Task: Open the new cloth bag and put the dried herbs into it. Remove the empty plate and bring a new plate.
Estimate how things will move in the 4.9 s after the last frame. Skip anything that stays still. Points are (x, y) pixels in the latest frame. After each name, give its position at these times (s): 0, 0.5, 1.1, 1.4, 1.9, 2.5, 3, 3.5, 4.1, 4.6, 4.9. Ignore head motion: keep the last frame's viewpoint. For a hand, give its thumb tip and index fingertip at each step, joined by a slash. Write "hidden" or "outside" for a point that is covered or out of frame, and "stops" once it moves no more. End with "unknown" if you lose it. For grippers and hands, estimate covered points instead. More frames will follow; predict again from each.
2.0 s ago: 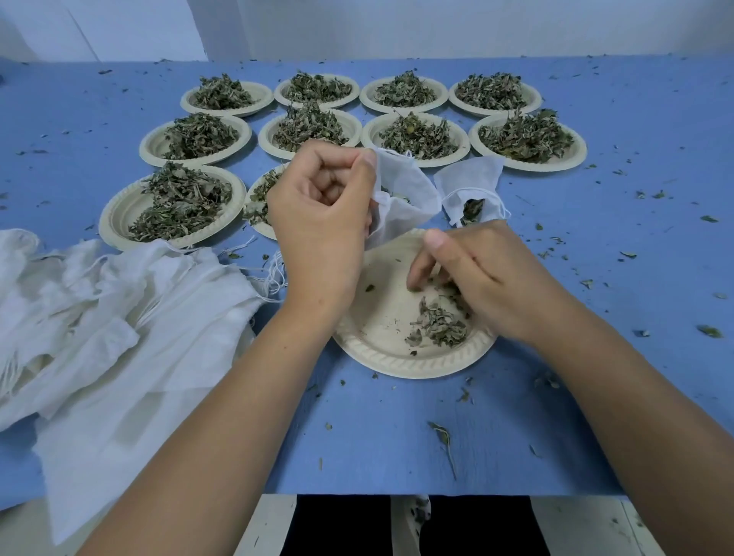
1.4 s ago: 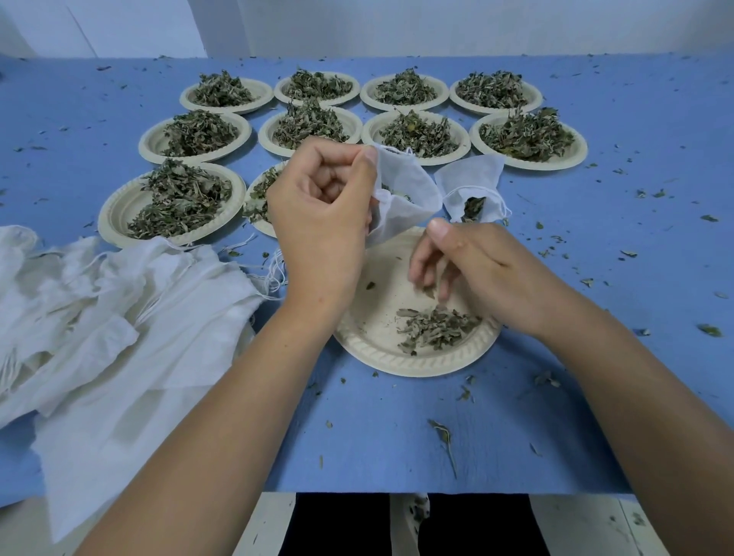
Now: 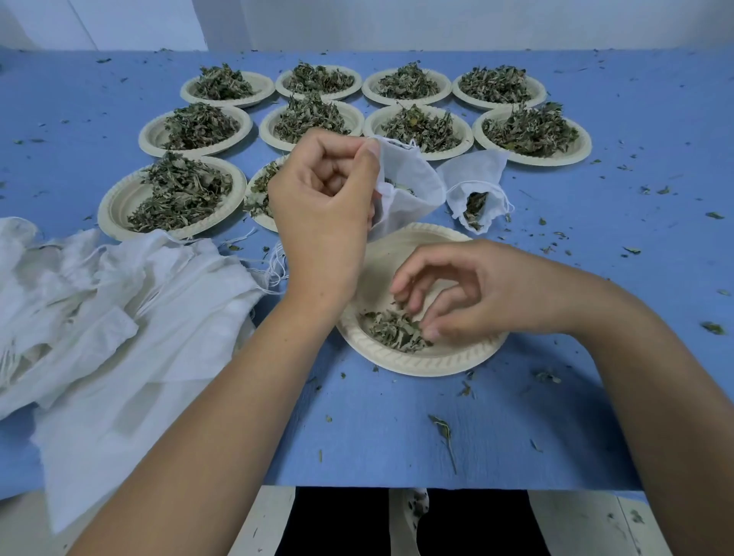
small white drawstring cloth bag: (406, 185) (409, 185) (410, 187) (434, 214) (427, 220) (419, 234) (424, 244) (412, 158) (425, 169) stops
paper plate of dried herbs: (265, 191) (265, 191) (265, 191) (265, 191) (265, 191) (265, 191) (265, 191) (265, 191) (308, 178) (362, 172) (408, 232)
clump of dried herbs: (396, 330) (395, 336) (406, 295) (483, 172) (449, 213) hidden hidden hidden hidden hidden hidden
left hand: (363, 147)/(367, 160) (369, 148)/(373, 164) (369, 147)/(373, 163) (411, 171)/(412, 182) (425, 181)/(424, 192) (421, 192)/(417, 202) (434, 199)/(431, 210) (279, 186)/(253, 212) (271, 196)/(274, 196) (288, 189)/(291, 175) (324, 210)/(346, 193)
right hand: (423, 339)/(394, 300) (407, 351)/(369, 338) (399, 315)/(386, 298) (481, 184)/(482, 168) (437, 217)/(429, 201) (436, 234)/(419, 248) (422, 247)/(408, 245) (443, 179)/(419, 161) (400, 226)/(405, 230) (471, 181)/(440, 172) (475, 185)/(443, 195)

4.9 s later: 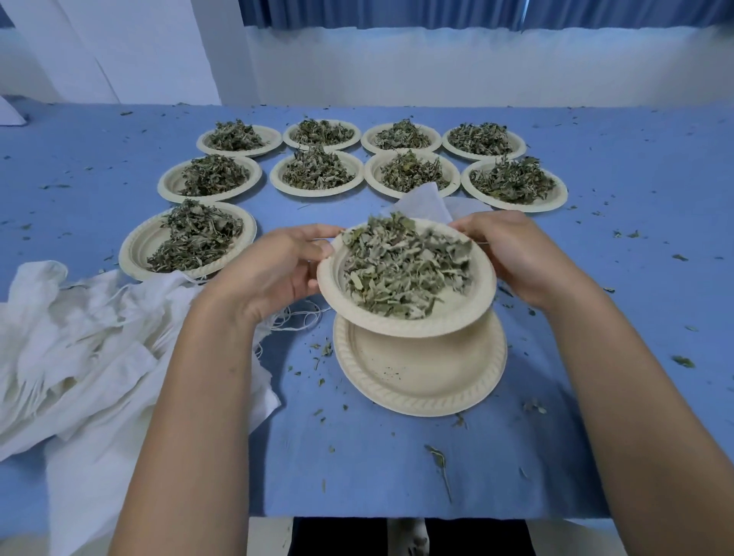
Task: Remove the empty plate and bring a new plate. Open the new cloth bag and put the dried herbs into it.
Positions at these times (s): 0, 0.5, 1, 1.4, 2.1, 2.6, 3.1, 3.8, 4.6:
small white drawstring cloth bag: hidden hidden hidden hidden hidden (247, 322) (342, 224) (387, 204) (378, 208)
paper plate of dried herbs: (406, 276) (418, 337) (380, 337) stops
left hand: (330, 254)/(350, 238) (364, 282)/(380, 270) (289, 243)/(299, 246) (249, 263)/(255, 261) (311, 276)/(320, 280) (223, 318)/(235, 322) (305, 187)/(325, 189) (376, 206)/(386, 189) (404, 233)/(405, 218)
right hand: (465, 231)/(436, 240) (435, 271)/(424, 271) (409, 273)/(405, 276) (406, 270)/(405, 280) (423, 253)/(418, 274) (432, 256)/(420, 273) (413, 252)/(408, 238) (391, 220)/(393, 216) (410, 217)/(411, 206)

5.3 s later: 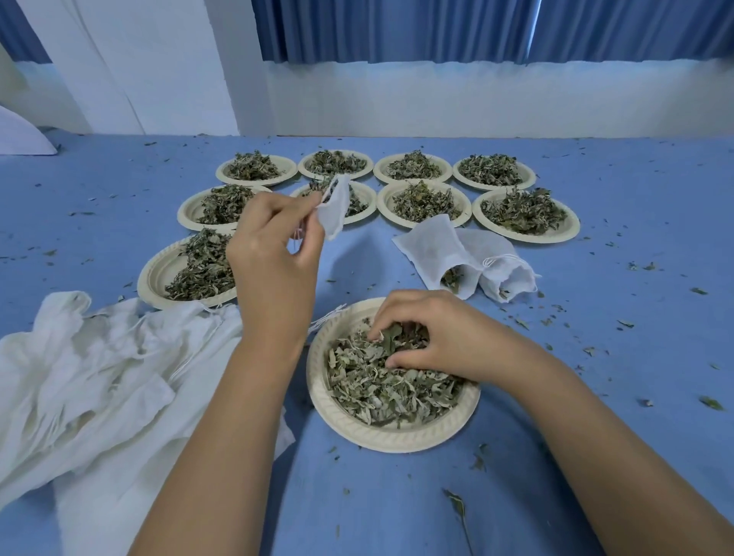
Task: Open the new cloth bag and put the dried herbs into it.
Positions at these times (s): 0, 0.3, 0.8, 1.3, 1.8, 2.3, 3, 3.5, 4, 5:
small white drawstring cloth bag: (333, 209) (372, 270) (381, 298) (387, 291) (380, 270) (396, 290) (404, 289) (396, 276) (377, 262) (384, 271)
clump of dried herbs: (401, 338) (407, 324) (404, 275) (408, 289) (408, 290) (408, 282) (405, 288) hidden hidden hidden
left hand: (299, 212)/(311, 194) (361, 264)/(366, 260) (369, 291)/(381, 292) (382, 262)/(386, 268) (387, 268)/(389, 272) (383, 262)/(385, 269) (388, 269)/(389, 275) (390, 258)/(392, 266) (351, 241)/(358, 248) (366, 253)/(369, 259)
right hand: (379, 363)/(365, 337) (384, 338)/(379, 323) (399, 275)/(411, 262) (407, 297)/(396, 285) (410, 297)/(404, 272) (427, 272)/(401, 272) (411, 260)/(415, 260) (400, 286)/(396, 311) (461, 233)/(459, 312) (415, 328)/(411, 309)

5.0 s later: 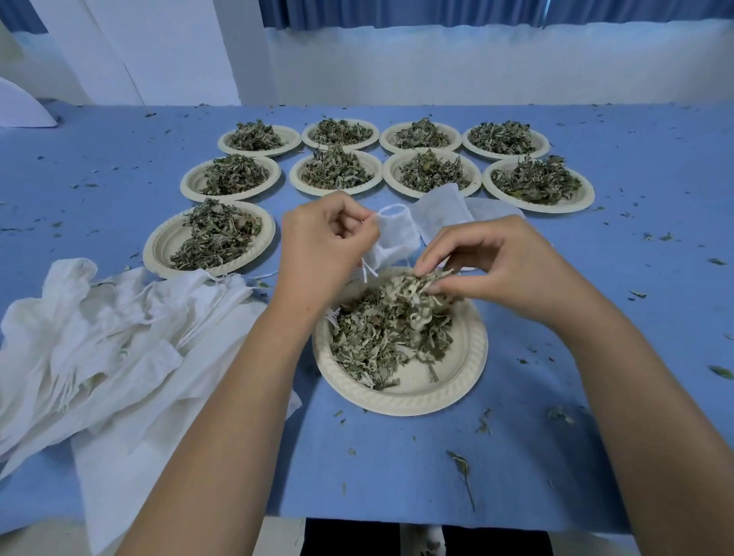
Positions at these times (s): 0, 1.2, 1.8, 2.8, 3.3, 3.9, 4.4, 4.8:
small white drawstring cloth bag: (390, 238) (398, 259) (397, 258) (401, 260) (350, 221) (353, 204) (372, 205) (391, 249)
clump of dried herbs: (420, 291) (420, 255) (413, 252) hidden hidden hidden hidden hidden
clump of dried herbs: hidden hidden hidden hidden hidden hidden (389, 312) (412, 239)
left hand: (372, 220)/(374, 226) (401, 230)/(403, 234) (399, 226)/(400, 234) (401, 223)/(400, 234) (317, 193)/(327, 192) (314, 184)/(320, 192) (339, 190)/(347, 194) (386, 222)/(387, 228)
right hand: (421, 294)/(418, 275) (429, 254)/(414, 241) (412, 249)/(408, 226) (411, 244)/(405, 238) (431, 222)/(396, 246) (350, 292)/(351, 281) (384, 314)/(375, 299) (417, 239)/(425, 219)

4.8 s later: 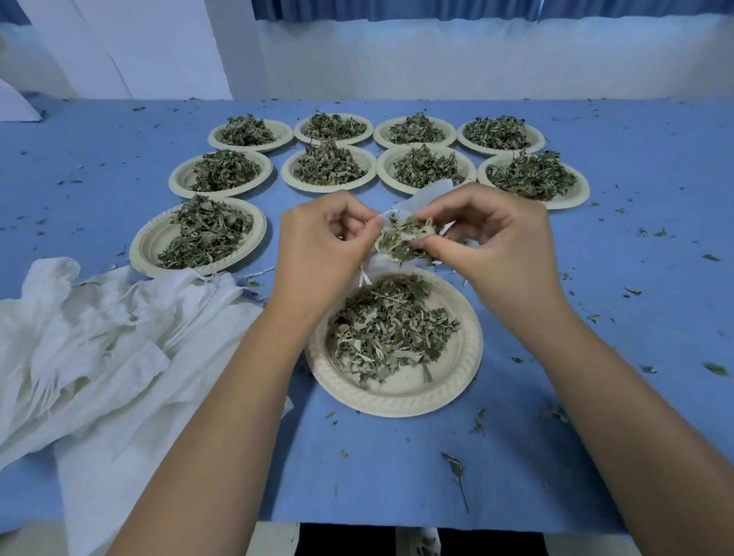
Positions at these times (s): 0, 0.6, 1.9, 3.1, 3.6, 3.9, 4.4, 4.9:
small white drawstring cloth bag: (384, 246) (394, 251) (391, 248) (384, 222) (383, 223) (384, 224) (385, 224) (390, 253)
clump of dried herbs: hidden hidden hidden (398, 316) (399, 304) (393, 324) (404, 276) (419, 246)
left hand: (378, 219)/(380, 225) (397, 220)/(397, 230) (392, 217)/(391, 227) (353, 192)/(358, 194) (358, 194)/(361, 198) (357, 196)/(362, 198) (362, 197)/(364, 200) (395, 224)/(399, 225)
right hand: (410, 237)/(418, 216) (418, 250)/(407, 241) (395, 244)/(393, 256) (381, 345)/(356, 295) (386, 295)/(386, 290) (366, 352)/(355, 319) (393, 270)/(391, 255) (408, 236)/(411, 226)

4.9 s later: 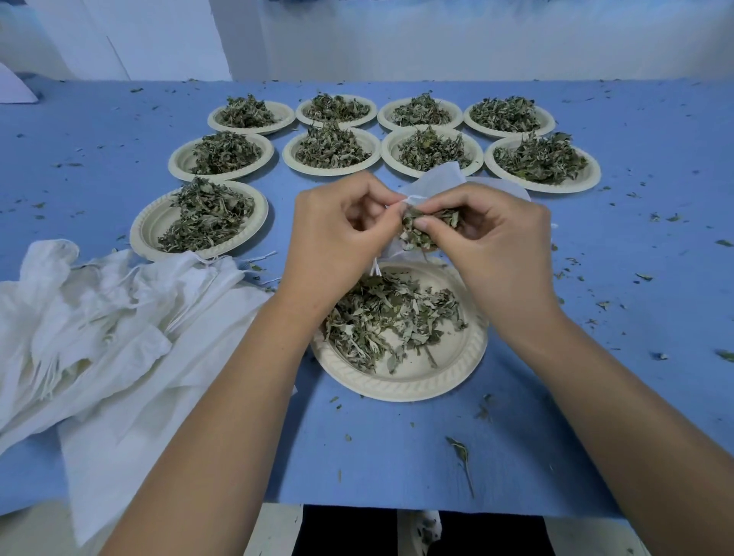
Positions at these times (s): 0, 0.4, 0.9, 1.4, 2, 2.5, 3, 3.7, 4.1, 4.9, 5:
small white drawstring cloth bag: (396, 235) (398, 217) (397, 227) (399, 232) (389, 208) (415, 233) (402, 216) (408, 232) (416, 235) (391, 209) (392, 209)
clump of dried herbs: (425, 228) (428, 229) (421, 225) (410, 228) (387, 204) hidden hidden hidden hidden hidden hidden
left hand: (401, 205)/(405, 206) (390, 192)/(390, 201) (390, 197)/(390, 206) (399, 199)/(400, 207) (360, 174)/(366, 185) (414, 204)/(416, 212) (386, 187)/(387, 197) (403, 205)/(406, 213) (411, 214)/(418, 214) (359, 173)/(364, 180) (360, 175)/(365, 182)
right hand: (415, 217)/(418, 207) (395, 229)/(403, 222) (412, 221)/(413, 206) (414, 223)/(414, 224) (422, 218)/(430, 205) (418, 222)/(414, 242) (407, 223)/(414, 230) (402, 236)/(407, 231) (408, 229)/(414, 233) (394, 315)/(393, 304) (407, 331)/(394, 294)

